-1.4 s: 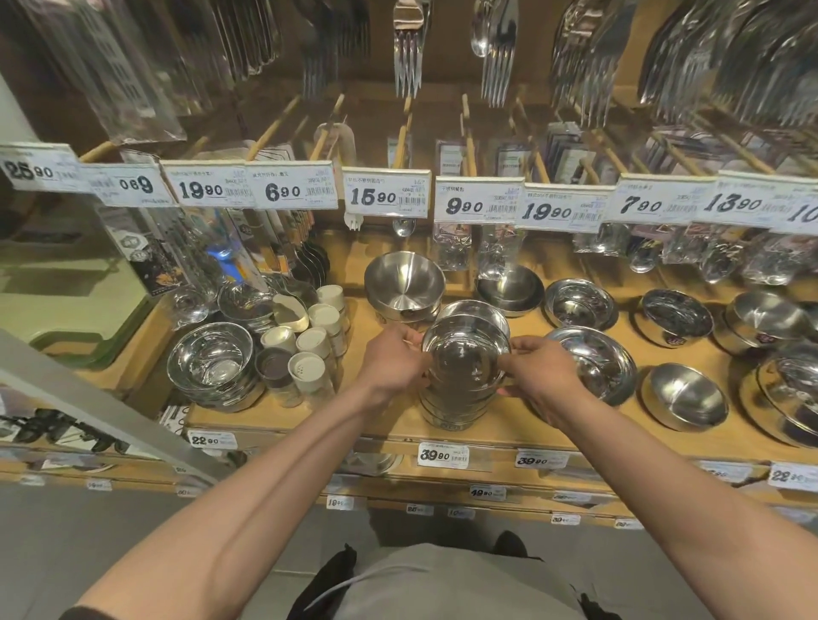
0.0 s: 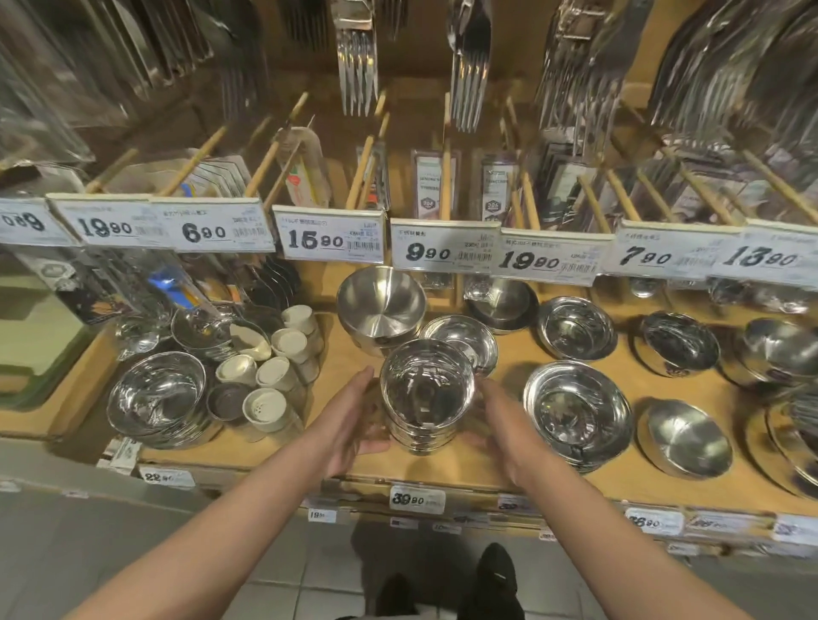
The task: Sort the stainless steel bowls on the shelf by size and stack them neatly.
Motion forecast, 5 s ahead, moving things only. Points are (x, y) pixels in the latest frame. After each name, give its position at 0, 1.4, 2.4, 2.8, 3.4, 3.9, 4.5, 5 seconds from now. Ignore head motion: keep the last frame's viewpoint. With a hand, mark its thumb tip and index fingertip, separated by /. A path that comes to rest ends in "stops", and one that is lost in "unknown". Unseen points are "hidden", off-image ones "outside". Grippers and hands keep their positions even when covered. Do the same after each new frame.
shallow wide-rimmed steel bowl: (461, 343) (557, 329) (753, 411) (751, 400) (744, 410) (815, 429) (767, 379) (709, 388)
shallow wide-rimmed steel bowl: (575, 329) (575, 329) (575, 329) (575, 329) (589, 332) (603, 324) (582, 331) (569, 382)
left hand: (373, 367)/(396, 382) (353, 303)/(370, 312) (567, 341)/(586, 343) (560, 334)/(571, 333) (584, 339)/(565, 352) (578, 330)/(589, 326) (537, 357)/(553, 345) (561, 392)/(538, 370)
right hand: (476, 375)/(458, 382) (587, 335)/(594, 353) (784, 461)/(769, 439) (783, 451)/(778, 419) (760, 456)/(763, 422) outside (802, 429)/(787, 407) (748, 415)/(742, 416)

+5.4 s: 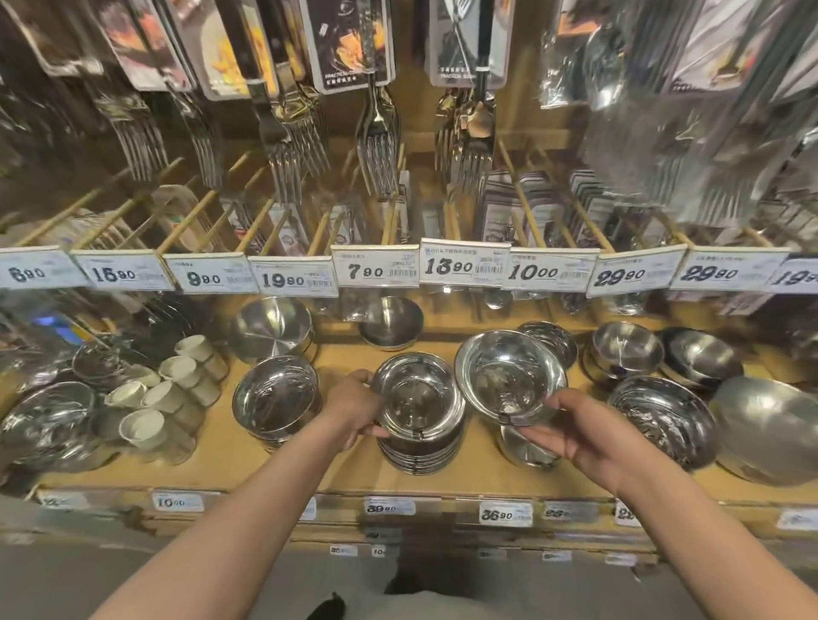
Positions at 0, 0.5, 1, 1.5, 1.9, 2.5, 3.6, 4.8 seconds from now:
shallow wide-rimmed steel bowl: (510, 377) (504, 385) (449, 380) (414, 393) (418, 401) (420, 401) (411, 376) (411, 376)
shallow wide-rimmed steel bowl: (418, 396) (416, 408) (403, 412) hidden hidden hidden hidden hidden
left hand: (394, 397)/(387, 387) (380, 390)/(377, 390) (372, 397)/(369, 393) (368, 397)/(368, 389) (378, 407)/(373, 392) (376, 389)/(382, 394) (364, 371)/(388, 388) (534, 371)/(545, 373)
right hand: (535, 408)/(529, 398) (532, 417)/(522, 406) (475, 407)/(466, 397) (439, 407)/(447, 389) (451, 413)/(446, 413) (449, 404)/(446, 391) (465, 367)/(442, 372) (657, 346)/(659, 355)

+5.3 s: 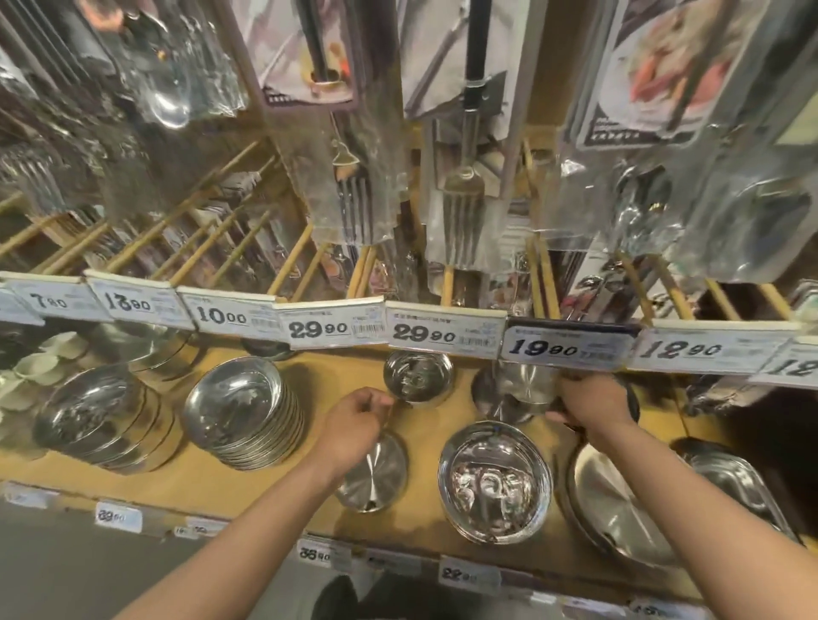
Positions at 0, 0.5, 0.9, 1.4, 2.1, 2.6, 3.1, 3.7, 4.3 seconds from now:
small brushed steel bowl: (528, 380) (642, 439) (681, 505) (597, 433) (411, 429) (394, 420) (374, 429) (362, 425) (362, 427)
small brushed steel bowl: (501, 395) (505, 394) (509, 394) (448, 374) (361, 444) (359, 463) (340, 454) (347, 468) (347, 468)
left hand: (381, 404)/(395, 404) (486, 400)/(493, 399) (501, 404)/(475, 388) (422, 373)/(422, 370) (334, 450)/(336, 449) (348, 463)/(336, 471) (331, 449)/(327, 451) (318, 432)/(334, 440) (322, 422)/(333, 427)
right hand: (556, 377)/(556, 389) (665, 466)/(668, 461) (708, 554)/(696, 530) (621, 475)/(615, 463) (427, 448)/(423, 436) (413, 438)/(407, 425) (392, 443)/(387, 430) (384, 428)/(378, 422) (385, 415)/(382, 419)

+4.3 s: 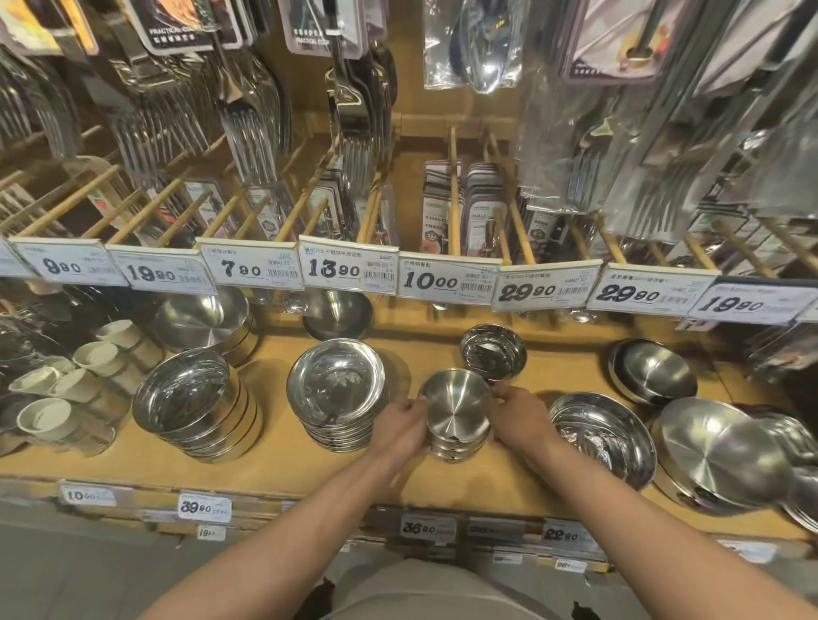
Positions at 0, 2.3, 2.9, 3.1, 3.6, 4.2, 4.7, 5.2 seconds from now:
small brushed steel bowl: (455, 404) (451, 421) (451, 421) (451, 421) (451, 421) (451, 421) hidden hidden
plastic-wrapped deep steel bowl: (492, 352) (521, 368) (544, 362) (537, 358) (504, 362) (385, 374) (385, 376) (380, 380)
small brushed steel bowl: (657, 372) (660, 377) (642, 373) (645, 366) (615, 363) (474, 378) (460, 395) (463, 393)
left hand: (426, 398)/(429, 405) (488, 357)/(497, 361) (518, 355)/(530, 355) (515, 347)/(505, 351) (472, 375)/(477, 374) (358, 397)/(359, 393) (356, 388)/(357, 388) (349, 387)/(350, 388)
right hand: (485, 390)/(477, 395) (674, 368)/(670, 364) (657, 365)/(665, 366) (667, 369)/(663, 354) (635, 383)/(636, 377) (504, 383)/(496, 371) (492, 388)/(484, 380) (492, 374)/(502, 361)

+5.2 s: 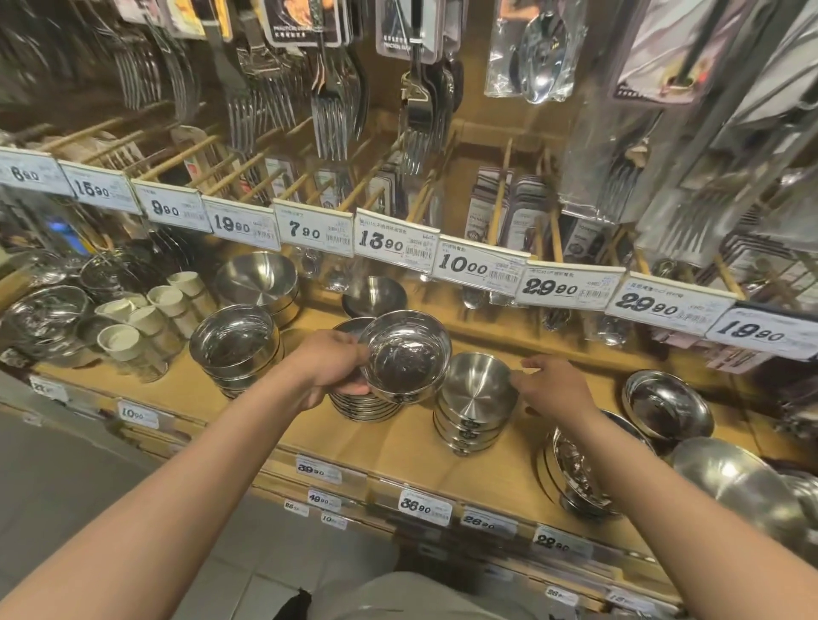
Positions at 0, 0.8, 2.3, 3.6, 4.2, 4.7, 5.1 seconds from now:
plastic-wrapped deep steel bowl: (404, 357) (274, 331) (226, 325) stops
large brushed steel bowl: (256, 281) (256, 281) (256, 281) (240, 278) (143, 282) (109, 288) (130, 270)
large plastic-wrapped steel bowl: hidden hidden hidden (194, 266) (194, 266) (213, 271) (229, 268)
left hand: (375, 356)/(375, 358) (233, 337)/(238, 336) (196, 321)/(187, 326) (219, 286)/(222, 291) (113, 302)/(118, 312) (73, 318)/(86, 319) (100, 299)/(107, 303)
right hand: (509, 372)/(521, 363) (311, 330)/(309, 323) (260, 331)/(254, 335) (323, 284)/(321, 278) (278, 289)/(272, 297) (275, 296)/(277, 308) (306, 285)/(298, 282)

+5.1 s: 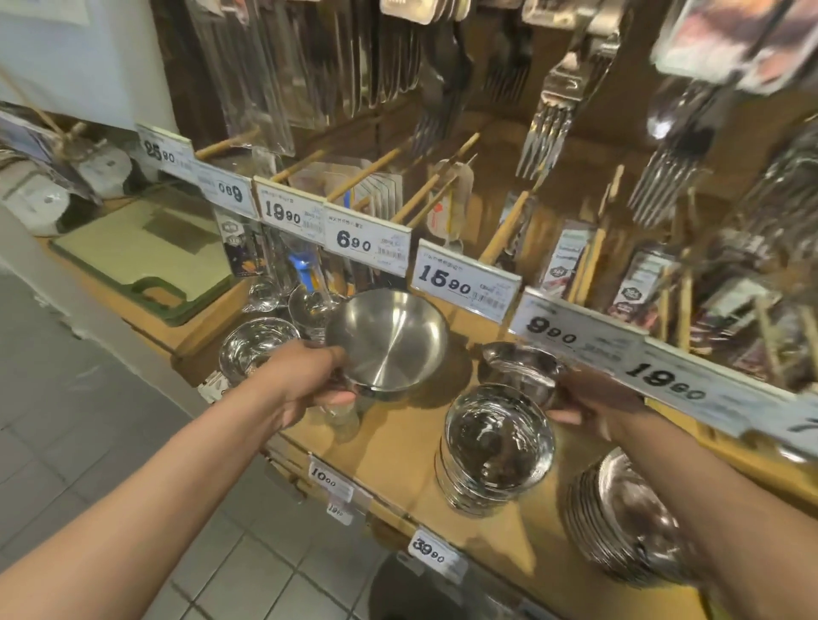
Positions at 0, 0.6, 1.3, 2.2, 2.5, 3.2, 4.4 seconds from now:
large brushed steel bowl: (386, 340) (425, 337) (388, 334) (407, 348) (408, 404) outside outside
large plastic-wrapped steel bowl: (521, 371) (572, 405) (525, 377) (675, 471) outside hidden hidden
left hand: (345, 366)/(347, 369) (380, 357)/(383, 360) (348, 352)/(354, 357) (353, 363)/(369, 351) (332, 424)/(359, 397) outside outside
right hand: (555, 375)/(548, 371) (598, 387)/(590, 401) (552, 404)/(553, 404) (715, 479)/(708, 481) (779, 601)/(766, 577) unknown

